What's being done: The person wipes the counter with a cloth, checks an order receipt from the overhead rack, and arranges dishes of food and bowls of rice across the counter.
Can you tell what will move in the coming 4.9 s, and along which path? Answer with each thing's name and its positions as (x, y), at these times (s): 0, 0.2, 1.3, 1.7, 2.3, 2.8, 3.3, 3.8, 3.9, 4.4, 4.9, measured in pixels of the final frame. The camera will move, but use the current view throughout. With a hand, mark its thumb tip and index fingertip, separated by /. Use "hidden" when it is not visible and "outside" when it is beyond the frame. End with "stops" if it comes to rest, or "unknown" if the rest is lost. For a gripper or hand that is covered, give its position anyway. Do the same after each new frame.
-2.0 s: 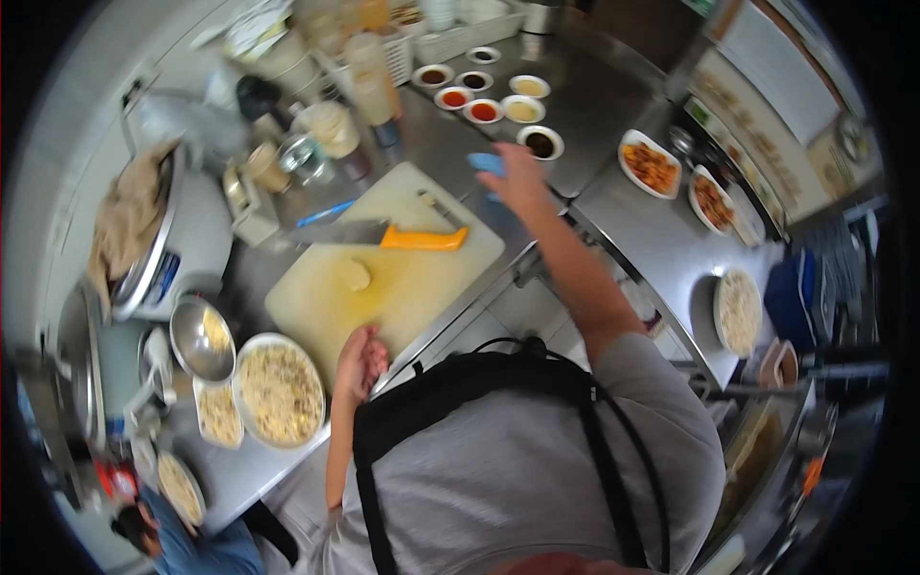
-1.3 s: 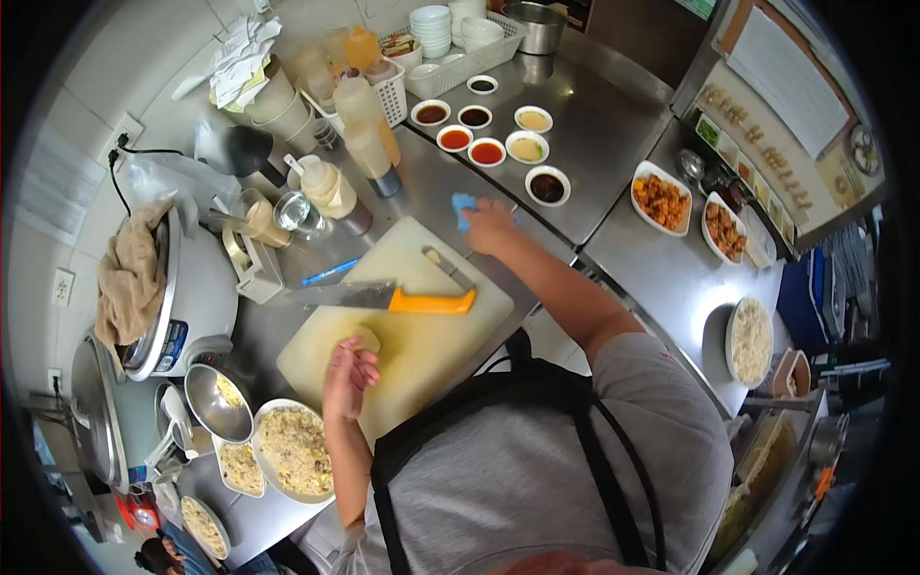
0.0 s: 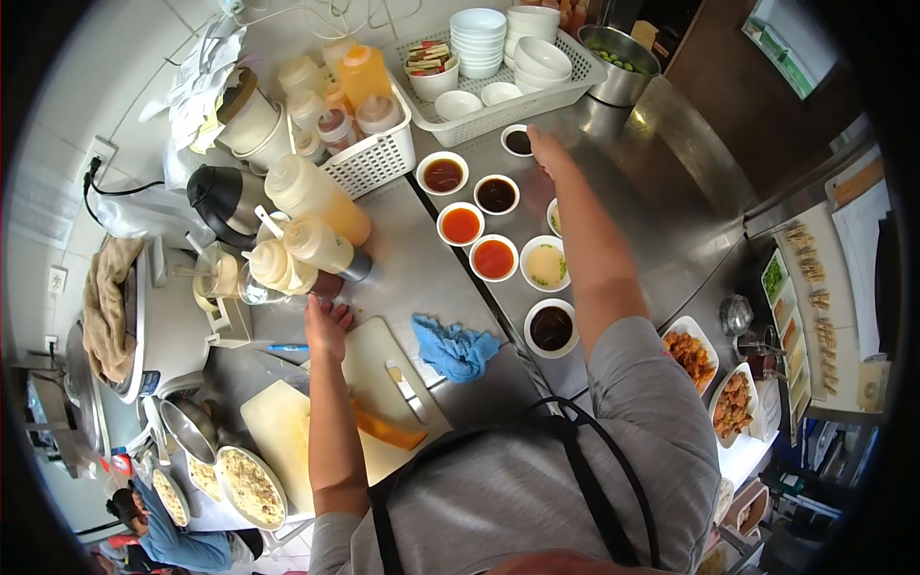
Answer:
small bowl of dark sauce: (519, 141) (495, 145) (485, 148) stops
small bowl of yellow broth: (555, 217) (555, 217) (555, 217) (567, 219) (545, 178) (519, 136) stops
bowl of broth with scallions: (546, 264) (546, 264) (546, 264) (546, 264) (546, 264) (546, 264) (541, 263) (545, 223) (545, 206) (531, 172) (537, 176)
right hand: (529, 125)/(535, 140) (507, 130)/(510, 143) (507, 209)/(502, 155) (584, 231)/(565, 181) (556, 197)/(546, 151) (527, 155)/(524, 112) (544, 277)/(532, 214) (548, 250)/(544, 186) (546, 233)/(545, 169) (524, 195)/(535, 135) (557, 352)/(533, 294)

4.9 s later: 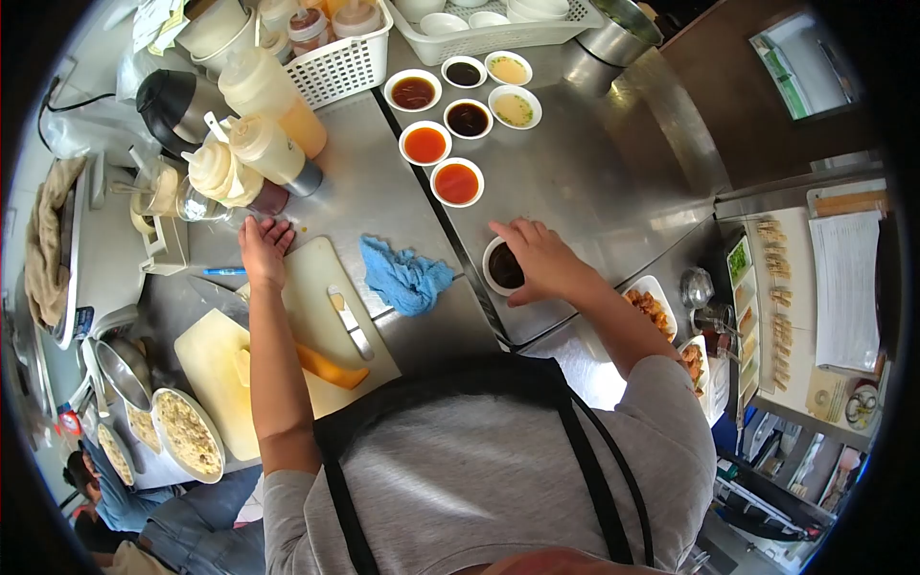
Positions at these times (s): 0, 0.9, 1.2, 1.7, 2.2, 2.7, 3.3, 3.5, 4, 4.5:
blue cloth: (404, 277) (404, 277) (404, 277) (536, 230) (483, 257) (341, 251) (378, 273) (403, 301) (449, 275) (418, 283)
larger bowl of dark sauce: (507, 266) (502, 158) (509, 162) stops
right hand: (518, 291)/(500, 225) (500, 184)/(505, 120) (429, 264)/(414, 226) (547, 242)/(548, 222) (491, 271)/(485, 263) (350, 262)/(328, 247) (382, 302)/(360, 294) (416, 332)/(394, 327) (464, 306)/(457, 288) (439, 313)/(428, 288)

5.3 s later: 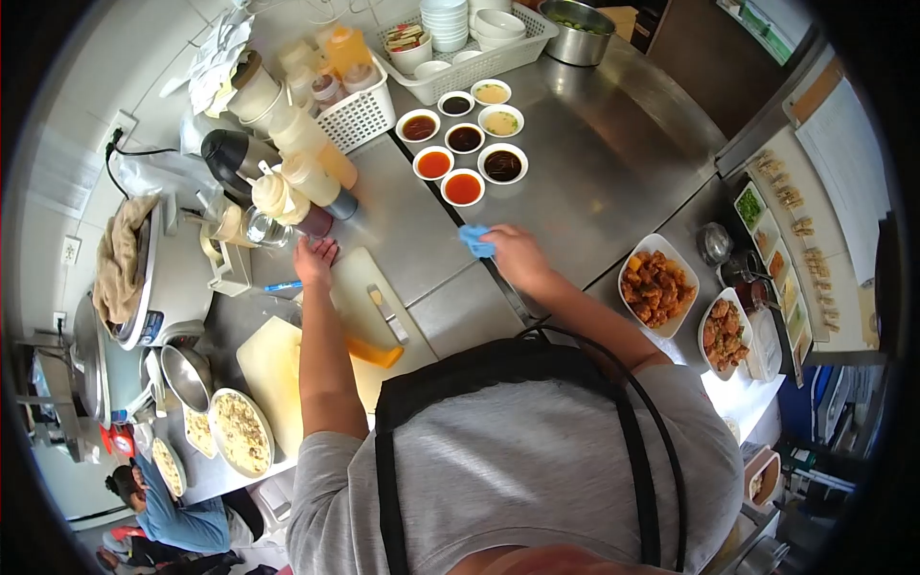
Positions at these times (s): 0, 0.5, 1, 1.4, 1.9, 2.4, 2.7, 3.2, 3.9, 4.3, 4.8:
blue cloth: (479, 240) (406, 234) (545, 213) (510, 254) (630, 393) (664, 390) stops
metal spoon: hidden hidden hidden hidden hidden hidden hidden hidden (787, 290) (762, 267) (709, 288)
right hand: (499, 251)/(484, 238) (421, 249)/(404, 240) (567, 215)/(559, 207) (508, 290)/(509, 278) (640, 417)/(650, 411) (691, 396)/(690, 390) (792, 322)/(789, 318) (793, 272)/(791, 271) (794, 295)/(792, 296) (782, 287)/(779, 288) (731, 304)/(731, 304)

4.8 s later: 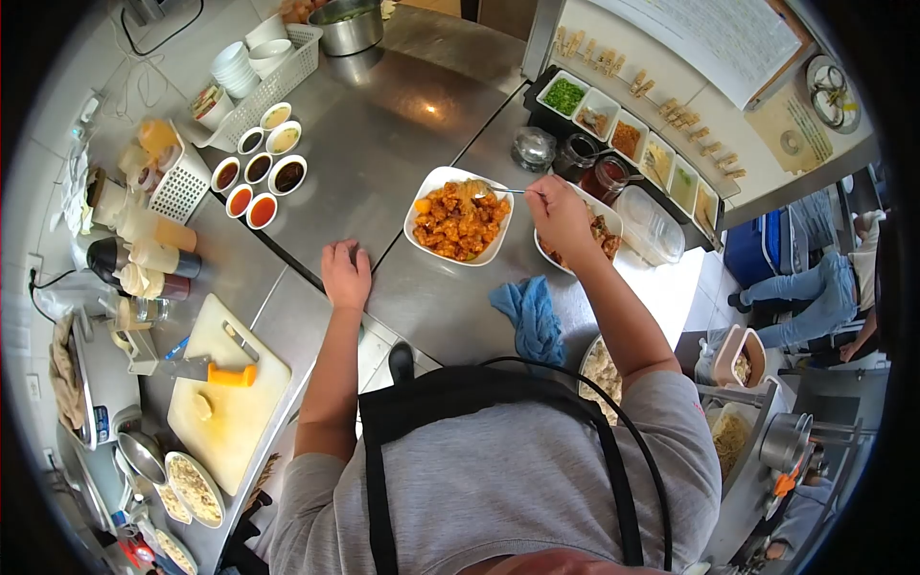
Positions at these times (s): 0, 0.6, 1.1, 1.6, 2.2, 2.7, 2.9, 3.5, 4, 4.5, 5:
blue cloth: (530, 318) (530, 318) (530, 318) (530, 318) (530, 318) (524, 301) (518, 304) (517, 305) (519, 303) (516, 306) (528, 323)
metal spoon: (493, 190) (656, 137) hidden hidden hidden hidden hidden hidden hidden hidden (661, 175)
left hand: (361, 252)/(353, 245) (361, 252)/(353, 246) (359, 253)/(353, 248) (358, 257)/(352, 252) (361, 262)/(349, 249) (363, 304)/(354, 272) (363, 301)/(355, 268) (358, 303)/(354, 271) (353, 306)/(352, 276) (356, 299)/(352, 271) (377, 256)/(377, 247)
right hand: (532, 194)/(535, 194) (668, 146)/(665, 149) (663, 157)/(665, 165) (634, 264)/(634, 257) (543, 355)/(543, 321) (513, 345)/(534, 310) (512, 330)/(539, 307) (513, 327)/(529, 315) (512, 328)/(528, 319) (522, 335)/(537, 319) (654, 432)/(665, 428)

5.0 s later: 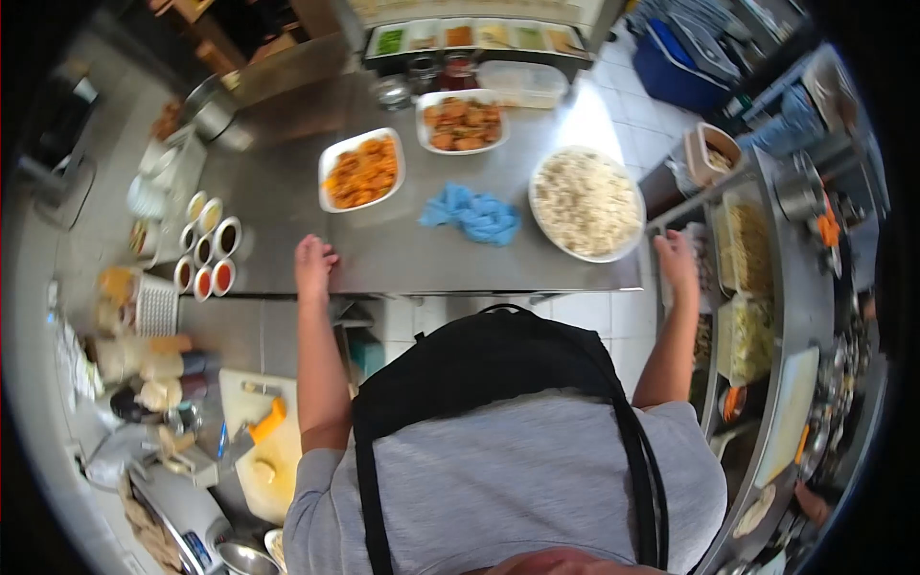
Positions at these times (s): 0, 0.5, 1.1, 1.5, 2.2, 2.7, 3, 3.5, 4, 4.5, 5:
square dish of orange glazed food: (361, 171) (361, 170) (357, 173) (299, 180) (284, 161) stops
large bowl of white rice: (586, 204) (584, 204) (539, 192) (399, 205) (359, 203) (359, 200) (361, 196) (362, 187) stops
metal spoon: (494, 37) (494, 37) hidden hidden hidden hidden (489, 35) (380, 84) (345, 133) (456, 27) hidden
left hand: (314, 238)/(314, 236) (329, 206)/(335, 205) (329, 206)/(326, 198) (287, 211)/(284, 208) (302, 193)/(299, 190) (305, 196)/(300, 191) (305, 196)/(299, 191) (309, 194)/(304, 193) (308, 194)/(303, 194) (292, 211)/(297, 210) (268, 494)/(267, 485)
right hand: (658, 238)/(667, 231) (620, 248)/(616, 228) (592, 239)/(578, 218) (458, 220)/(447, 201) (466, 37)/(474, 39) (468, 30)/(471, 31) (498, 37)/(504, 40) (419, 79)/(423, 82) (387, 127)/(387, 123) (464, 34)/(468, 35) (451, 27)/(454, 23)

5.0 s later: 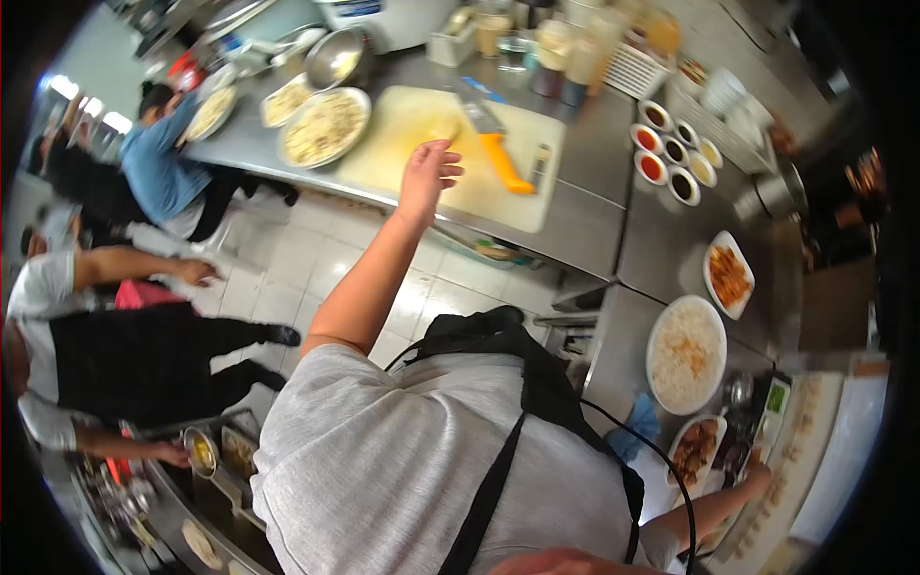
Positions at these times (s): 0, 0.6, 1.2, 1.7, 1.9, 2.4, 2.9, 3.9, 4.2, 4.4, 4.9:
white plastic rice paddle: hidden (281, 47) (279, 44) (431, 18) (631, 205) (728, 407) (720, 388) (736, 375) (727, 368) (712, 366) (709, 381)
left hand: (442, 147)/(450, 147) (284, 67)/(263, 60) (267, 68)/(265, 64) (394, 60)/(407, 62) (567, 212)/(575, 221) (687, 290)/(684, 288) (689, 306)/(688, 302) (657, 343)/(641, 353) (678, 290)/(663, 305) (673, 297)/(659, 314) (651, 338)/(644, 347)
right hand: (763, 456)/(764, 458) (737, 402)/(745, 401) (608, 227)/(624, 212) (484, 160)/(502, 147) (575, 218)/(588, 206) (700, 431)/(722, 426) (695, 424)/(715, 408) (720, 417)/(734, 393) (712, 417)/(727, 390) (698, 407)/(713, 386) (684, 417)/(705, 402)

